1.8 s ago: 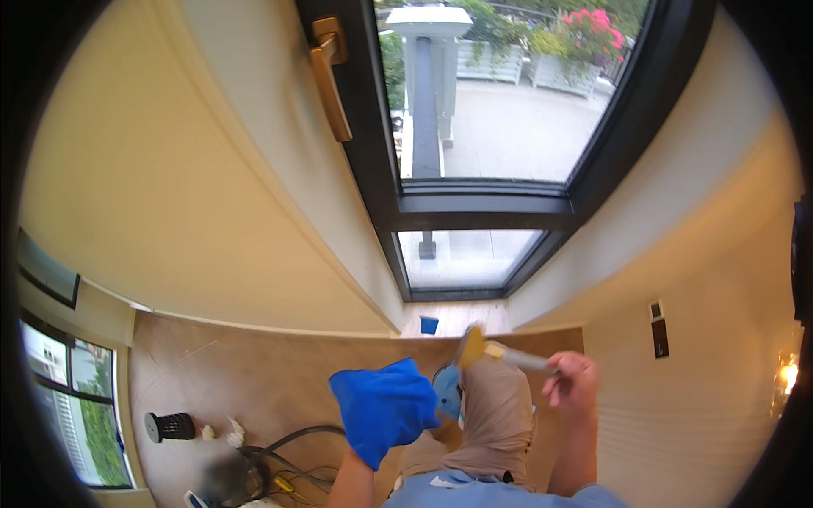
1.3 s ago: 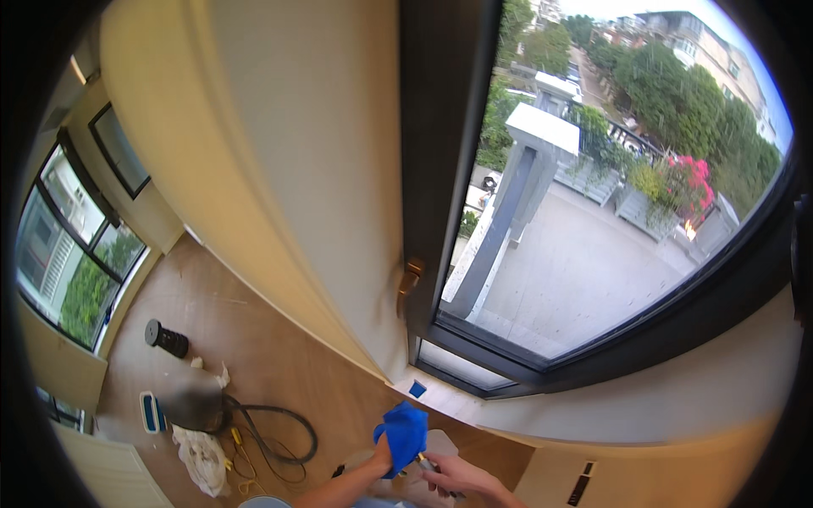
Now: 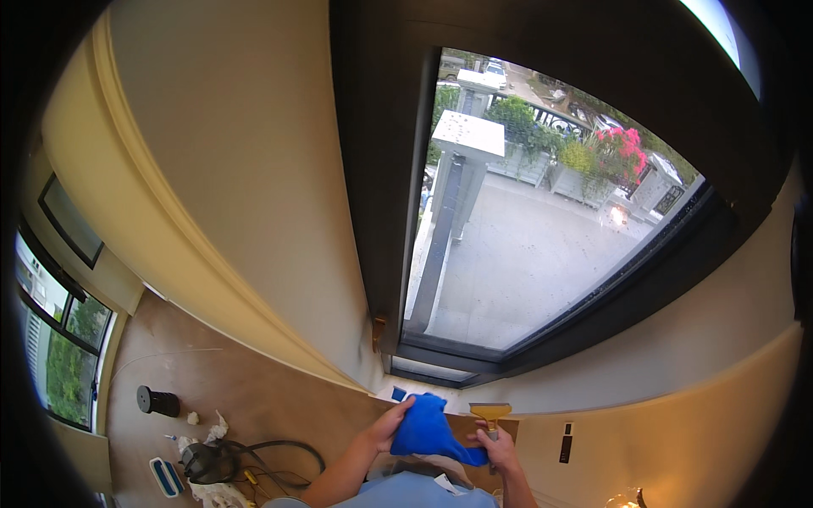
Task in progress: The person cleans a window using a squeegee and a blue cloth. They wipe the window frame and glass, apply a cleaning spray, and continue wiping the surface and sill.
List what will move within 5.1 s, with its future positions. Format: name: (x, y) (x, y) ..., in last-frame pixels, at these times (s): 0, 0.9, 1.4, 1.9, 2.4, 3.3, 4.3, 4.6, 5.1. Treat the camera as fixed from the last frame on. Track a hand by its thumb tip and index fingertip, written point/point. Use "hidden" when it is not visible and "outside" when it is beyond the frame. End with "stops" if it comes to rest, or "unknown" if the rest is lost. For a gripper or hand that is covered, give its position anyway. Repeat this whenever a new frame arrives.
blue microfiber cloth: (429, 431) (477, 417) (449, 419) (463, 411) (472, 420) (443, 424) (445, 429) (435, 424) (436, 427)
yellow scraper squeegee with gray handle: (490, 420) (547, 408) (576, 351) hidden (720, 354) (693, 213) (704, 211) (706, 213) (710, 215)
left hand: (415, 400)/(437, 413) (440, 444)/(438, 420) (500, 438)/(494, 420) (521, 429)/(510, 405) (518, 425)/(508, 405) (501, 432)/(493, 417) (494, 429)/(491, 414) (488, 426)/(487, 412) (485, 422)/(485, 407)
right hand: (478, 432)/(477, 423) (524, 409)/(530, 399) (564, 359)/(563, 358) unknown

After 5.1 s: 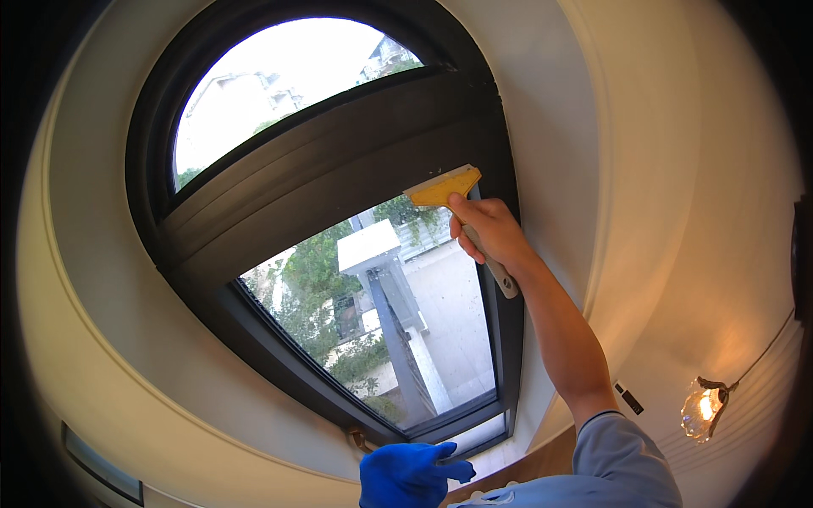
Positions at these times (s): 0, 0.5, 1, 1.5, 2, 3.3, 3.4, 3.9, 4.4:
blue microfiber cloth: (406, 475) (407, 475) (385, 432) (418, 204) (446, 451) (412, 475) stops
yellow scraper squeegee with gray handle: (451, 199) (451, 199) (480, 284) (533, 400) (549, 434) (437, 216) (441, 213) (445, 207) (446, 204)
left hand: (444, 453)/(434, 443) (444, 453)/(435, 443) (385, 417)/(370, 409) (449, 206)/(456, 195) (459, 434)/(466, 430) (455, 466)/(448, 463) (457, 468)/(450, 462) (456, 476)/(450, 465) (462, 481)/(459, 464)
right hand: (449, 196)/(457, 238) (450, 193)/(457, 233) (476, 283)/(480, 318) (531, 401)/(529, 421) (548, 441)/(556, 451) (442, 213)/(427, 247) (444, 209)/(429, 243) (446, 202)/(440, 237) (446, 198)/(444, 234)

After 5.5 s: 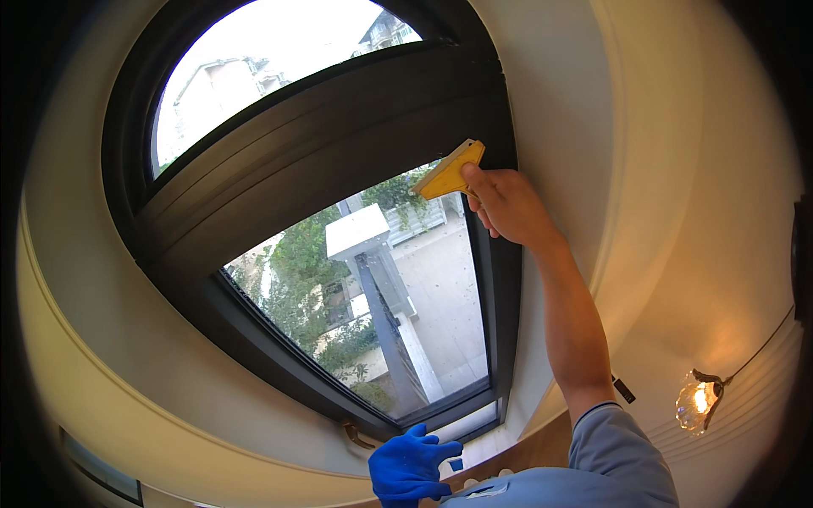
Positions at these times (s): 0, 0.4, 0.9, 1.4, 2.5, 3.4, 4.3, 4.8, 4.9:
blue microfiber cloth: (408, 466) (407, 463) (411, 460) (414, 458) (416, 457) hidden (352, 439) (344, 200) (397, 190)
yellow scraper squeegee with gray handle: (460, 178) (457, 175) (457, 174) (455, 175) (448, 182) hidden (476, 408) (528, 427) (522, 427)
left hand: (462, 481)/(463, 452) (461, 479)/(463, 447) (464, 477)/(467, 443) (462, 474)/(467, 445) (463, 472)/(470, 448) (465, 427)/(452, 402) (364, 438)/(353, 423) (404, 203)/(387, 167) (450, 174)/(445, 148)
right hand: (465, 164)/(479, 213) (460, 160)/(477, 212) (462, 160)/(476, 213) (459, 163)/(473, 217) (456, 164)/(458, 222) (465, 428)/(481, 425) (477, 414)/(487, 420) (530, 430)/(537, 440) (523, 430)/(531, 439)

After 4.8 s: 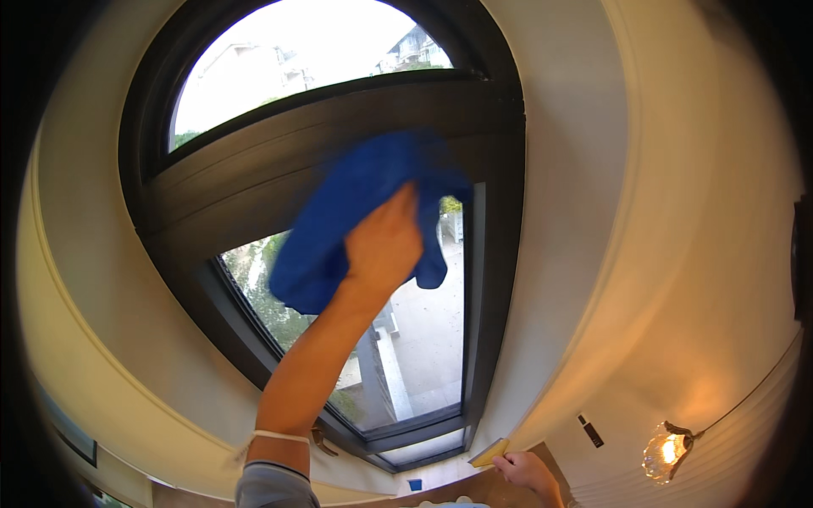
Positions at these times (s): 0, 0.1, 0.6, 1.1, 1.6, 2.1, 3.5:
blue microfiber cloth: (356, 210) (409, 210) (406, 398) (329, 183) (460, 204) (465, 145) (219, 275)
yellow scraper squeegee with gray handle: (494, 457) (488, 456) (502, 466) (486, 461) (465, 455) (470, 456) (452, 187)
left hand: (412, 223)/(402, 186) (461, 204)/(461, 178) (389, 350)/(399, 351) (383, 202)/(384, 151) (451, 193)/(472, 147) (506, 181)/(518, 153) (202, 252)/(186, 213)
right hand: (496, 459)/(501, 470) (490, 459)/(496, 468) (501, 468)/(509, 475) (490, 464)/(495, 470) (465, 459)/(472, 463) (476, 458)/(477, 461) (461, 179)/(442, 218)

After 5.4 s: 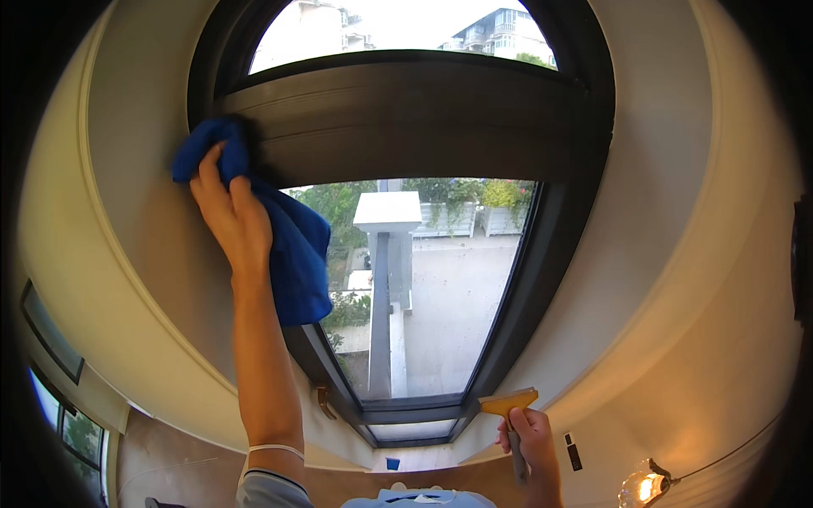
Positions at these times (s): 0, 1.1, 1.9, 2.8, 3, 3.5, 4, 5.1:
blue microfiber cloth: (269, 229) (359, 476) (323, 375) (521, 207) (500, 317) (515, 360) (431, 468) (357, 457)
yellow scraper squeegee with gray handle: (509, 411) (391, 445) (491, 447) (484, 460) (491, 469) (515, 456) (512, 358) (513, 273)
left hand: (239, 184)/(220, 148) (336, 453)/(346, 459) (343, 371)/(319, 364) (555, 240)/(582, 211) (506, 331)/(522, 322) (499, 346)/(519, 333) (432, 442)/(434, 441) (322, 436)/(342, 438)
right hand: (515, 407)/(502, 426) (395, 452)/(405, 452) (492, 450)/(502, 456) (485, 467)/(488, 469) (495, 474)/(496, 477) (513, 465)/(512, 470) (520, 361)/(497, 370) (520, 278)/(490, 279)

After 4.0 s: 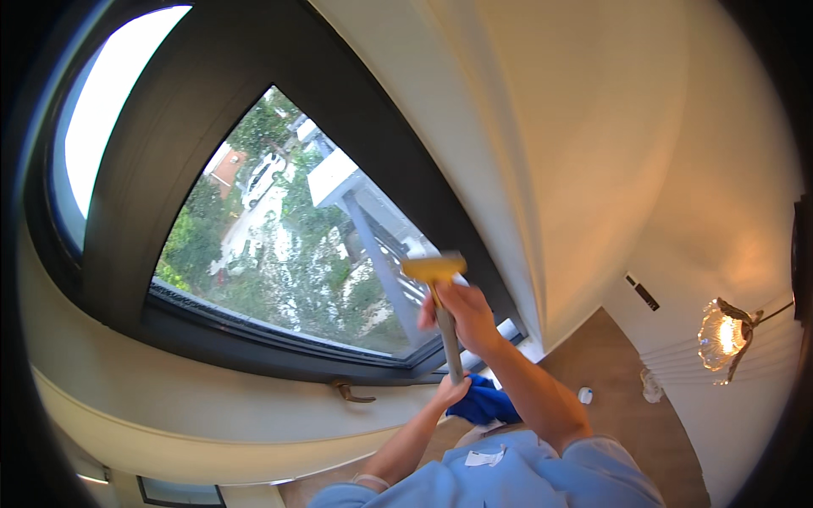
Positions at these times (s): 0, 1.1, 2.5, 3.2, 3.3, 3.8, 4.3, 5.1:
blue microfiber cloth: (483, 403) (401, 433) (354, 160) (496, 320) (509, 329) (519, 455) (548, 475) (563, 455)
yellow scraper squeegee with gray handle: (437, 283) (352, 198) (537, 365) (601, 415) (611, 416) (588, 427) (601, 435) (644, 390)
left hand: (469, 377)/(472, 373) (357, 433)/(380, 422) (429, 231)/(437, 188) (509, 333)/(510, 326) (521, 340)/(522, 336) (507, 443)/(511, 436) (534, 474)/(534, 467) (548, 459)/(547, 450)
right hand: (448, 282)/(428, 306) (362, 197)/(332, 224) (535, 368)/(525, 384) (602, 415)/(595, 422) (610, 417)/(603, 423) (575, 438)/(578, 432) (602, 440)/(601, 436) (637, 398)/(638, 397)

